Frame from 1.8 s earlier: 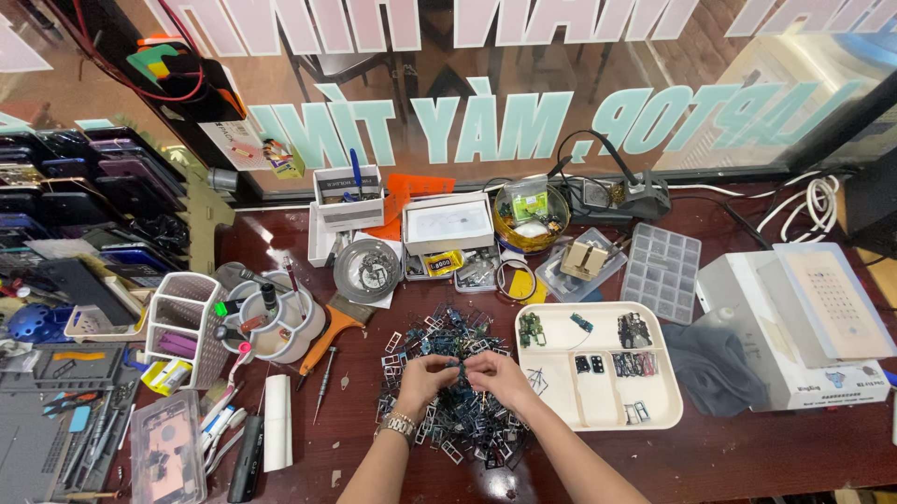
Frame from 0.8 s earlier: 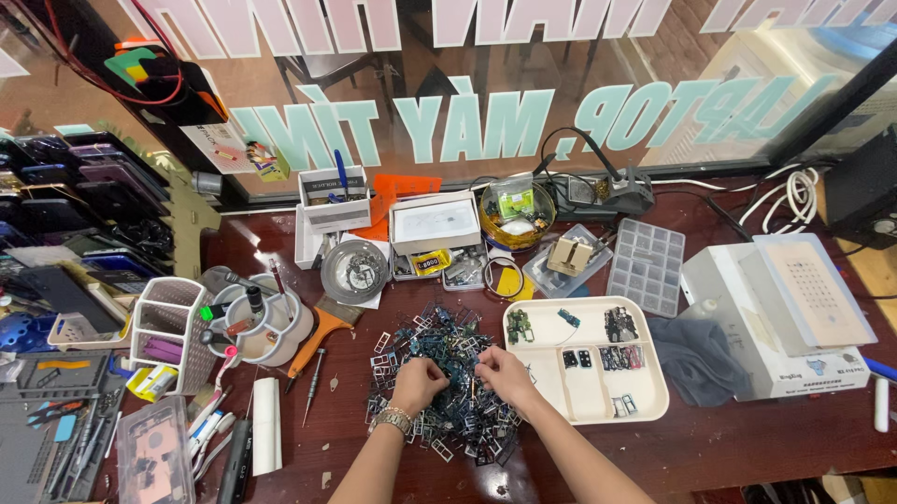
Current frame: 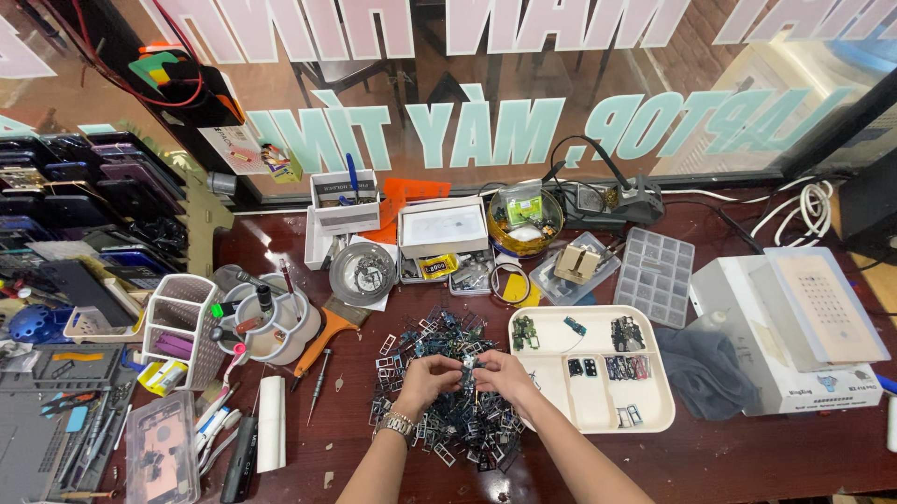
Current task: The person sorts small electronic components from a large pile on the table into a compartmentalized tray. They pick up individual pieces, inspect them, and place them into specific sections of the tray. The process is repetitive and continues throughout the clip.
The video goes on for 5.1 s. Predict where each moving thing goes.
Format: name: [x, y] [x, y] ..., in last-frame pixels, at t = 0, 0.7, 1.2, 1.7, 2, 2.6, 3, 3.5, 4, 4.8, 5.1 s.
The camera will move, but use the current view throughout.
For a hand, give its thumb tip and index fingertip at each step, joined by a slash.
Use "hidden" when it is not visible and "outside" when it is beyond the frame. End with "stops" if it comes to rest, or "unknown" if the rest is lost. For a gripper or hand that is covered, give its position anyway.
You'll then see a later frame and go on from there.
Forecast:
teal SIM card tray: [467, 367] [489, 350] [557, 330] [574, 322] [573, 325] stops
dark teal SIM card tray: [475, 364] [502, 351] [571, 321] [578, 318] [577, 321] stops
left hand: [457, 374]/[459, 369] [485, 355]/[483, 352] [553, 335]/[549, 331] [568, 330]/[562, 322] [561, 327]/[554, 321] [446, 358]/[436, 347] [443, 372]/[437, 362] [436, 393]/[427, 368] [425, 367]/[422, 363] [434, 383]/[431, 378] [444, 395]/[443, 391]
right hand: [476, 372]/[473, 364] [507, 356]/[503, 345] [579, 330]/[581, 322] [589, 326]/[587, 315] [570, 320]/[568, 313] [491, 366]/[489, 357] [479, 374]/[477, 366] [461, 403]/[458, 369] [483, 372]/[482, 363] [465, 395]/[457, 387] [463, 390]/[461, 384]

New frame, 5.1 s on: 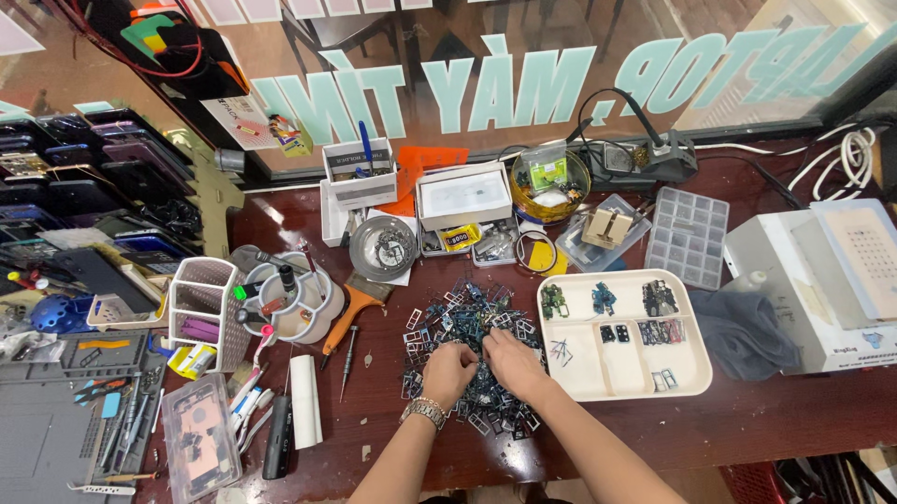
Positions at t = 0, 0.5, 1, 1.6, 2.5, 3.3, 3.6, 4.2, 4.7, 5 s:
thin black strip: hidden hidden hidden hidden [520, 336] [520, 330] [527, 333] [615, 359] stops
small pink side-button strip: hidden hidden hidden hidden hidden [503, 338] [520, 333] [596, 361] [589, 361] [583, 323]
left hand: [474, 366]/[473, 362] [483, 350]/[484, 346] [500, 356]/[496, 351] [507, 356]/[500, 350] [513, 340]/[519, 342] [500, 334]/[510, 335] [517, 335]/[512, 335] [600, 358]/[597, 362] [589, 356]/[591, 359] [565, 328]/[567, 326]
right hand: [493, 360]/[490, 354] [500, 343]/[503, 337] [536, 346]/[534, 341] [531, 351]/[532, 349] [525, 336]/[520, 329] [524, 328]/[519, 328] [536, 336]/[530, 336] [615, 361]/[617, 364] [607, 350]/[606, 357] [604, 336]/[596, 336]

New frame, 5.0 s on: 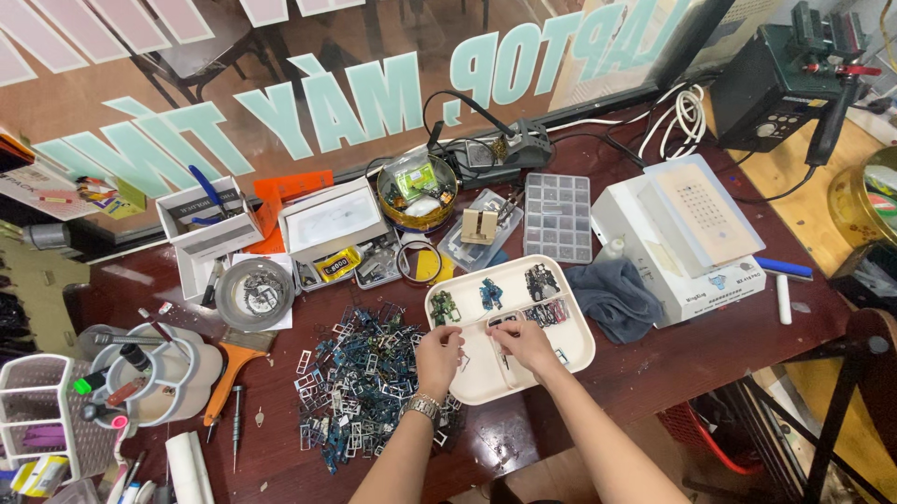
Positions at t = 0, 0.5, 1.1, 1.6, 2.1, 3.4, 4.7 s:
small pink side-button strip: [474, 326] [456, 350] [455, 356] [455, 356] hidden hidden hidden
left hand: [456, 336]/[459, 333] [434, 349]/[438, 348] [375, 364]/[377, 362] [385, 367]/[384, 366] [394, 365]/[397, 363] [390, 360]/[394, 358] [390, 346]/[391, 346]
right hand: [493, 334]/[488, 335] [460, 353]/[463, 338] [414, 381]/[415, 372] [405, 385]/[416, 375] [405, 367]/[411, 369] [395, 368]/[399, 346] [418, 343]/[416, 340]

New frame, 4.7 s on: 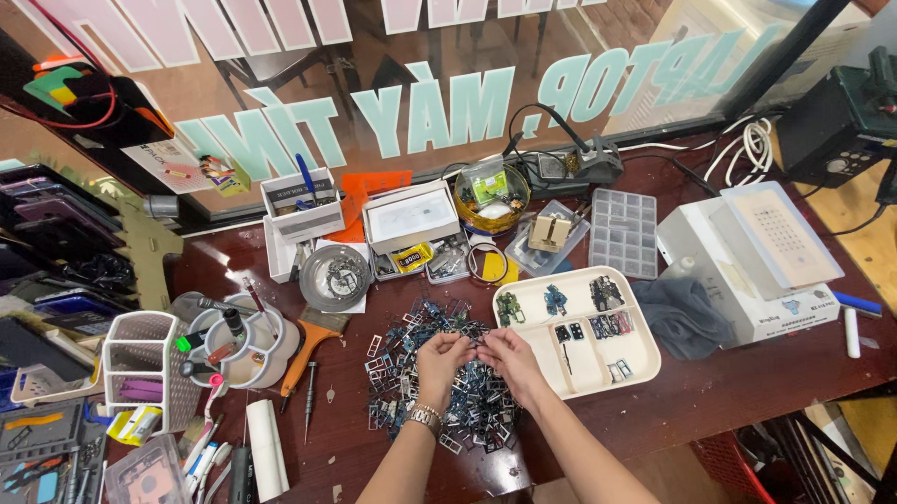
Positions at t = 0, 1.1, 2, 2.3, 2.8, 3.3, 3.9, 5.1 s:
small metallic side-button strip: [475, 343] [580, 336] [567, 323] [538, 341] [532, 347] [518, 357] [515, 347] [515, 347]
left hand: [464, 338]/[463, 339] [572, 334]/[571, 336] [560, 333]/[557, 327] [532, 353]/[528, 338] [467, 346]/[469, 343] [463, 348]/[467, 346] [437, 360]/[437, 356] [426, 354]/[423, 347]
right hand: [490, 338]/[487, 336] [580, 341]/[577, 336] [562, 328]/[558, 328] [529, 346]/[530, 349] [535, 347]/[533, 347] [531, 359]/[522, 358] [467, 374]/[472, 348] [475, 355]/[475, 339]

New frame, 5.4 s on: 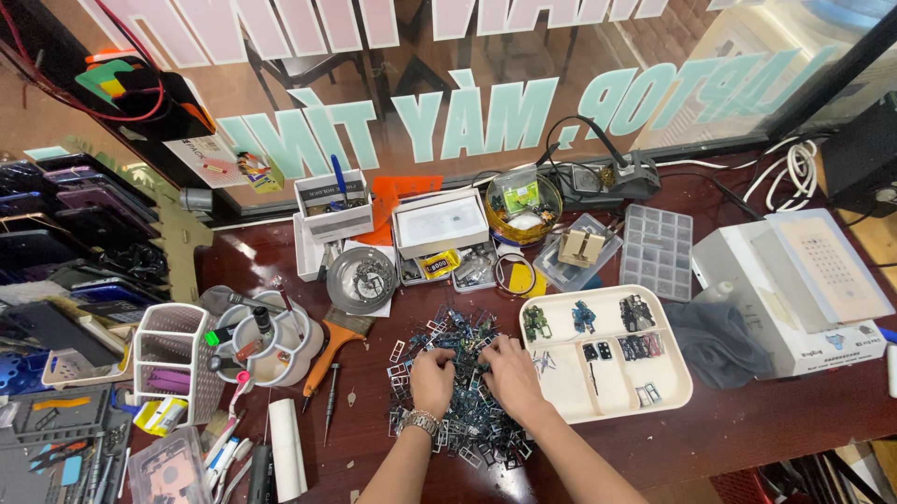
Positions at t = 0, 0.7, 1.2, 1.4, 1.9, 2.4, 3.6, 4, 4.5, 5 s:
silver SIM card tray: hidden hidden hidden [476, 347] [489, 344] [508, 342] [649, 347] [643, 377] [649, 380] [652, 385]
left hand: [450, 362]/[450, 356] [475, 348]/[474, 343] [477, 346]/[473, 344] [474, 346]/[469, 340] [483, 349]/[482, 342] [498, 338]/[500, 334] [620, 348]/[621, 353] [629, 375]/[632, 373] [629, 374]/[627, 373] [635, 385]/[633, 380]
right hand: [489, 379]/[482, 360] [485, 384]/[483, 363] [485, 386]/[487, 380] [481, 374]/[487, 370] [498, 345]/[497, 347] [518, 341]/[511, 340] [646, 358]/[649, 350] [647, 386]/[646, 377] [657, 378]/[657, 371] [664, 377]/[652, 374]

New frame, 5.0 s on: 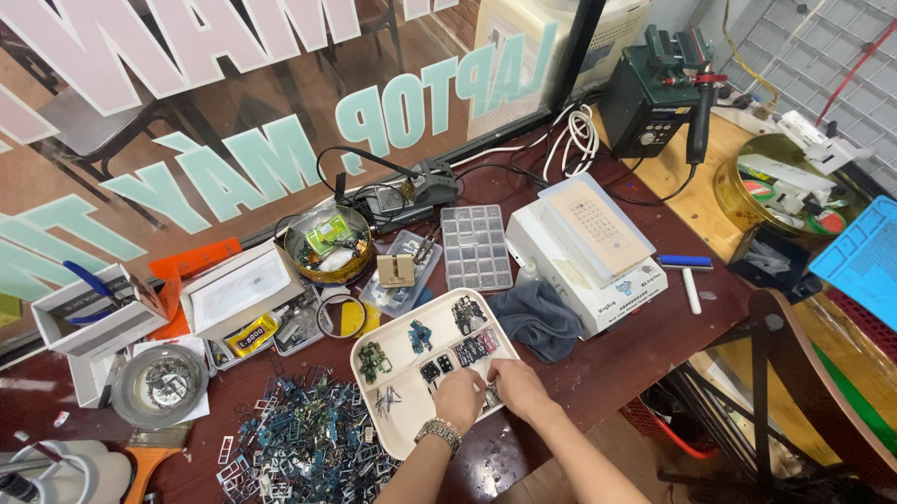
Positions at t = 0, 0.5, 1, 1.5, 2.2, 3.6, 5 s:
left hand: [481, 394]/[480, 388] [479, 386]/[481, 391] [456, 373]/[462, 369] [356, 414]/[362, 409] [277, 459]/[277, 450] [328, 446]/[320, 436] [323, 425]/[327, 420]
right hand: [501, 376]/[492, 377] [504, 383]/[495, 382] [478, 365]/[476, 362] [383, 404]/[385, 404] [305, 454]/[297, 432] [363, 410]/[358, 395] [331, 410]/[329, 403]

